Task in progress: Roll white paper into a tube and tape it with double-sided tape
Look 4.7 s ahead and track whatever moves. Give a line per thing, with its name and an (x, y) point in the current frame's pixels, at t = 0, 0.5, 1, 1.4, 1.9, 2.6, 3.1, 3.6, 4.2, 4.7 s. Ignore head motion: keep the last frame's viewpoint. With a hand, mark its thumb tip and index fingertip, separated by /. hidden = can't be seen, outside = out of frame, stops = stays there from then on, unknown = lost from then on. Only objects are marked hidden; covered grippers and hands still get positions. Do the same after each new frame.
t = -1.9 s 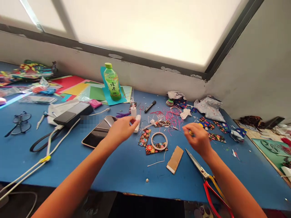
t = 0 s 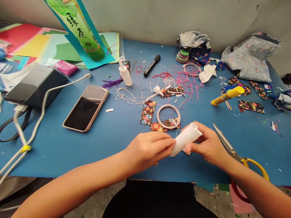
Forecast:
white paper tube: (185, 139) (183, 141) (180, 143) (181, 144) (179, 145) (178, 145) (178, 145) (176, 146) (183, 140) (184, 137)
left hand: (173, 146)/(175, 143) (172, 145)/(172, 146) (172, 144)/(176, 146) (171, 151)/(172, 148) (171, 146)/(171, 147) (171, 149)/(174, 149) (171, 148)/(168, 149) (161, 132)/(169, 133) (152, 113)/(149, 122) (167, 148)/(170, 145)
right hand: (179, 149)/(189, 139) (181, 148)/(187, 139) (180, 144)/(181, 139) (182, 145)/(184, 139) (177, 144)/(180, 142) (177, 143)/(179, 140) (177, 145)/(180, 140) (177, 146)/(175, 140) (189, 144)/(180, 132) (187, 143)/(181, 132)

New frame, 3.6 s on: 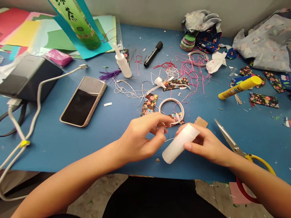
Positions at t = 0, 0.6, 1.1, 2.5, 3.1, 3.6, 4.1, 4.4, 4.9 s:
white paper tube: (180, 144) (188, 137) (190, 135) (188, 137) (192, 136) (191, 138) (192, 138) (193, 138) (195, 138)
left hand: (164, 129)/(173, 129) (154, 108)/(150, 117) (170, 146)/(174, 143) (167, 141)/(170, 146) (171, 144)/(172, 145) (174, 146)/(173, 144) (178, 148)/(177, 144) (175, 145)/(178, 143) (178, 146)/(180, 143)
right hand: (181, 144)/(178, 137) (196, 143)/(184, 128) (192, 141)/(186, 129) (190, 139)/(184, 130) (195, 139)/(188, 129) (192, 143)/(185, 131) (194, 144)/(187, 131) (195, 144)/(188, 130) (198, 144)/(191, 131)

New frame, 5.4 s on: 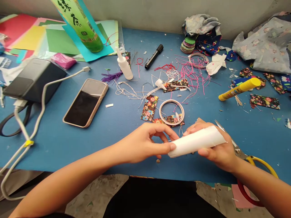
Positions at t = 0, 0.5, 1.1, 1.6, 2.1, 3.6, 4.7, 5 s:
white paper tube: (196, 141) (198, 139) (203, 132) (176, 131) (182, 131) (195, 128) (198, 138) (196, 179)
left hand: (178, 148)/(179, 144) (178, 145)/(181, 140) (176, 134)/(178, 128) (178, 133)/(173, 140) (183, 137)/(182, 143) (191, 142)/(181, 140) (200, 146)/(203, 144) (192, 182)/(199, 173)
right hand: (197, 151)/(191, 133) (202, 146)/(194, 129) (208, 137)/(201, 122) (182, 133)/(192, 115) (183, 141)/(184, 140) (190, 146)/(189, 149) (258, 85)/(240, 100) (222, 101)/(222, 96)

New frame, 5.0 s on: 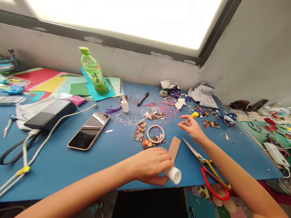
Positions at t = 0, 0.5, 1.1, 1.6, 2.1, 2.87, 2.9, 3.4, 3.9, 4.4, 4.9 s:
white paper tube: (170, 171) (129, 121) (138, 135) (138, 138) (135, 138) (140, 141) (140, 141) (146, 141) (145, 141) (139, 131) (141, 135)
small white scrap of tape backing: (158, 137) (158, 137) (158, 135) (157, 133) (151, 141) (153, 141) (154, 141) (156, 134) (153, 137) (156, 131) (167, 125)
left hand: (168, 174)/(171, 167) (131, 115)/(131, 106) (146, 130)/(144, 125) (148, 139)/(146, 135) (150, 135)/(146, 135) (147, 130)/(153, 135) (147, 130)/(153, 135) (154, 145)/(156, 136) (153, 144)/(154, 135) (144, 134)/(145, 127) (146, 140)/(147, 133)
right hand: (178, 123)/(180, 120) (165, 119)/(166, 121) (158, 134)/(160, 136) (156, 134)/(157, 134) (152, 142)/(151, 141) (156, 142)/(153, 141) (157, 141)/(153, 140) (159, 135)/(156, 133) (160, 139)/(152, 138) (158, 132)/(156, 132) (169, 127)/(167, 126)

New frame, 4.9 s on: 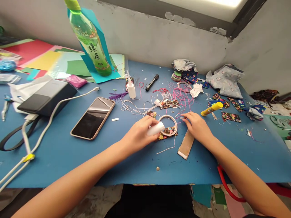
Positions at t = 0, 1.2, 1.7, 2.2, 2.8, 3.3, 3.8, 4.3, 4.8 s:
white paper tube: (155, 129) (152, 126) (144, 122) stops
brown cardboard strip: (187, 144) (184, 147) (179, 151) (177, 162) (178, 157) (174, 167) (175, 164) stops
roll of double-sided tape: (168, 125) (168, 125) (168, 125) (168, 125) (168, 125) (168, 125) (167, 124) (182, 152) (186, 148)
left hand: (158, 134)/(159, 125) (155, 128)/(153, 121) (168, 144)/(169, 136) (170, 145)/(173, 143) (168, 143)/(171, 138) (177, 155)/(170, 160) (171, 144)/(171, 145) (168, 159)/(166, 156) (177, 177)/(179, 169)
right hand: (184, 119)/(181, 117) (185, 149)/(180, 146) (173, 147)/(175, 144) (180, 162)/(175, 145) (191, 137)/(188, 136) (175, 159)/(173, 155) (172, 132)/(169, 133) (203, 159)/(194, 162) (180, 170)/(176, 166)

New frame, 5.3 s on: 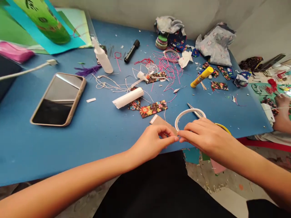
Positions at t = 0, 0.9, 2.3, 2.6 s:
brown cardboard strip: (161, 124) (165, 129) stops
left hand: (179, 137)/(175, 141) (172, 138)/(172, 135) (172, 139)/(175, 135) (172, 140)/(174, 134)
right hand: (184, 137)/(180, 137) (178, 134)/(181, 140) (174, 140)/(179, 141) (174, 138)/(177, 140)

